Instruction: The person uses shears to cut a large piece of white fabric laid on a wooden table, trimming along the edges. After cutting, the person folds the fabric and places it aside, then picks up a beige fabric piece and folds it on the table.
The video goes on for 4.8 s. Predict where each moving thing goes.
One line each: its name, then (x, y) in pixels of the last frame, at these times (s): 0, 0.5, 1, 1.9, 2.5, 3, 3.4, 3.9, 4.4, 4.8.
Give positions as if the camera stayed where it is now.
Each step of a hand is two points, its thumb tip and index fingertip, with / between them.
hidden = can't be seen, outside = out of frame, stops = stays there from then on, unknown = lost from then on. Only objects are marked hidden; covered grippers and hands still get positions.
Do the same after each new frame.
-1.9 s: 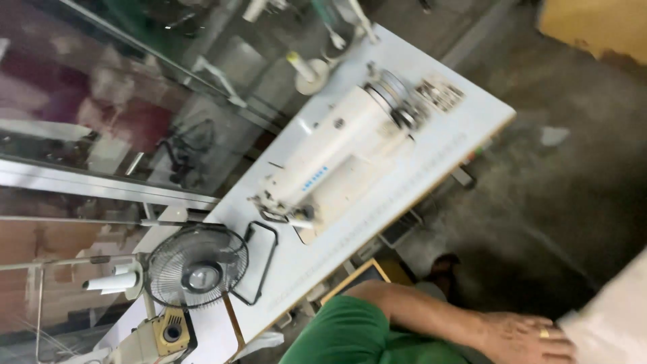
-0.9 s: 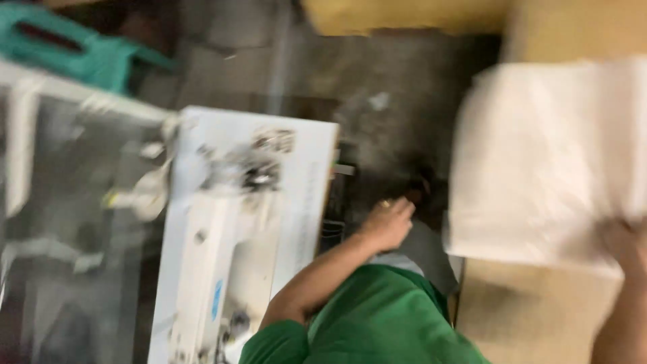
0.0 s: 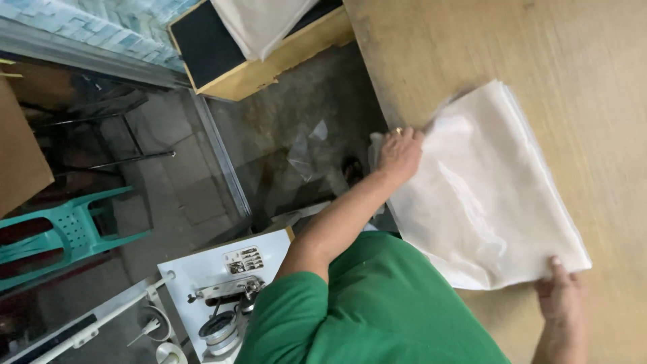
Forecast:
folded white fabric: (483, 197) (410, 103) (322, 84) outside stops
left hand: (412, 152)/(418, 143) (318, 95)/(314, 97) (243, 94)/(246, 99) (232, 34)/(227, 42) (270, 91)/(271, 94) (288, 152)/(293, 156) (337, 197)/(342, 202) (370, 223)/(377, 246) (407, 227)/(439, 246) (421, 246)/(447, 256)
right hand: (551, 256)/(559, 245) (444, 114)/(452, 119) (324, 20)/(333, 18) outside outside (234, 36)/(235, 33) (255, 154)/(261, 155) (264, 197)/(271, 195) (318, 245)/(322, 240) (337, 263)/(335, 259)

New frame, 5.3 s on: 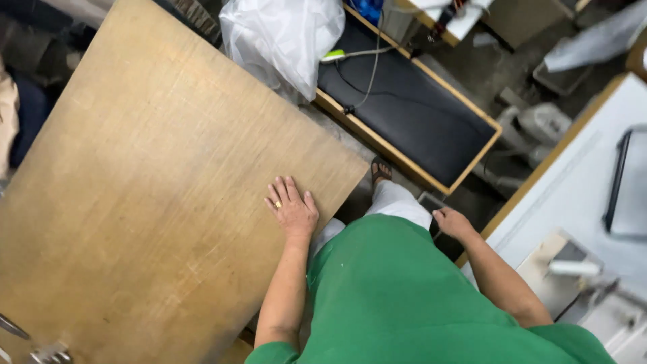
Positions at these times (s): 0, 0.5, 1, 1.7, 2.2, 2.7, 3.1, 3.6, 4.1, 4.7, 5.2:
left hand: (309, 198)/(288, 180) (326, 178)/(299, 167) (314, 179)/(291, 171) (304, 183)/(280, 189) (294, 185)/(283, 201) (286, 174)/(280, 199) (275, 166)/(269, 197) (242, 135)/(235, 162) (245, 133)/(239, 161) (208, 112)/(207, 140) (107, 65)/(119, 94)
right hand: (432, 212)/(438, 214) (402, 121)/(409, 121) (288, 124)/(296, 124) (293, 128)/(315, 123) (138, 33)/(127, 27) (108, 31)/(91, 17) (105, 30)/(89, 17) (122, 27)/(124, 19) (124, 24)/(126, 19) (123, 23)/(135, 16) (115, 16)/(127, 3)

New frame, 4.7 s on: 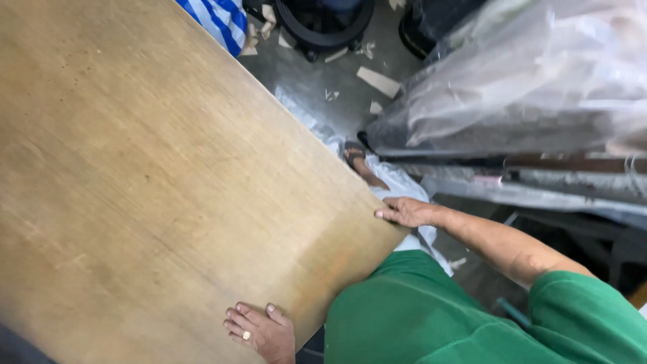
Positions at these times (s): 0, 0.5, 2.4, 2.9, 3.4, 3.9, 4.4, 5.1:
beige curved fabric panel: hidden hidden outside outside outside outside (155, 10) (100, 93)
left hand: (269, 306)/(237, 307) (331, 209)/(300, 213) (304, 125)/(274, 146) (312, 119)/(278, 135) (304, 98)/(273, 127) (269, 78)/(261, 90) (195, 120)/(178, 114) (253, 201)/(248, 206)
right hand: (377, 214)/(385, 217) (381, 220)/(400, 211) outside unknown

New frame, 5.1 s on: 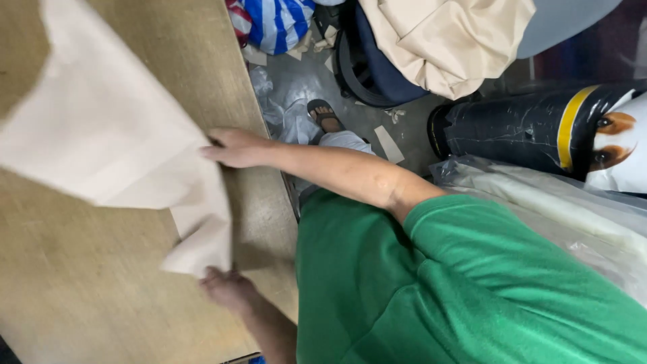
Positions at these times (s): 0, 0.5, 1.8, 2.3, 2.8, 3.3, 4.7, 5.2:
beige curved fabric panel: (116, 136) (174, 161) (205, 176) (205, 176) (206, 176) (203, 172) (151, 205) (144, 201)
left hand: (208, 269)/(202, 265) (216, 279)/(222, 272) (240, 247)/(250, 249) (223, 259)/(233, 251) (216, 236)/(221, 233) (207, 245)/(216, 239) (181, 292)/(170, 298) (184, 292)/(185, 299)
right hand: (197, 149)/(200, 141) (246, 163)/(242, 153) (223, 238)/(231, 228) (225, 232)/(235, 229) (227, 231)/(237, 231) (227, 218)/(236, 219) (150, 68)/(145, 52) (230, 122)/(230, 112)

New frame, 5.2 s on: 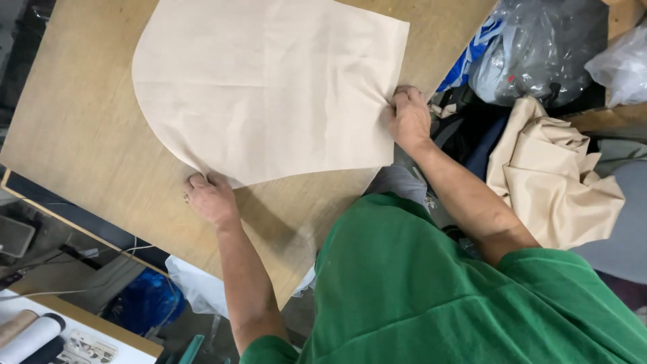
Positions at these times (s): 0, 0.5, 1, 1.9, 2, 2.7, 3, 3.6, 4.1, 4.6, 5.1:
beige curved fabric panel: (271, 89) (279, 103) (291, 87) (307, 63) (306, 63) (312, 56) (315, 56) (317, 56) (316, 59) (320, 59) (323, 54)
left hand: (210, 177)/(206, 183) (266, 214)/(260, 220) (289, 205)/(261, 208) (416, 15)/(411, 22) (412, 18)/(410, 25) (411, 23)/(409, 30) (410, 26)/(410, 34) (404, 29)/(404, 39) (404, 30)/(405, 39) (412, 20)/(407, 22) (265, 138)/(254, 141)
right hand: (388, 105)/(395, 99) (405, 94)/(402, 104) (418, 49)/(415, 56) (433, 42)/(426, 32) (435, 42)/(425, 25) (433, 30)/(422, 13) (437, 28)/(428, 11) (444, 15)/outside (430, 35)/(428, 40) (431, 31)/(438, 15) (429, 25)/(430, 20)

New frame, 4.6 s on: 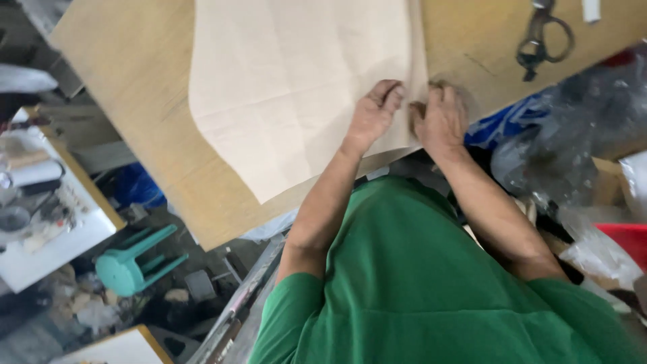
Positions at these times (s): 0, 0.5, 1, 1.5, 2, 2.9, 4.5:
beige curved fabric panel: (303, 81) (318, 73) (324, 76) (332, 78) (353, 80) (417, 121) hidden
beige curved fabric panel: hidden hidden (225, 160) (216, 161) (193, 93) (201, 55) (315, 170)
left hand: (398, 89)/(399, 85) (243, 118)/(237, 114) (198, 107)/(199, 111) (204, 101)/(197, 103) (158, 110)/(166, 111) (241, 88)/(212, 67) (428, 270)/(420, 258)
right hand: (416, 105)/(430, 93) (422, 97)/(427, 92) (422, 101)/(419, 107) (424, 103)/(423, 109) (458, 101)/(459, 106) (507, 202)/(504, 209) unknown

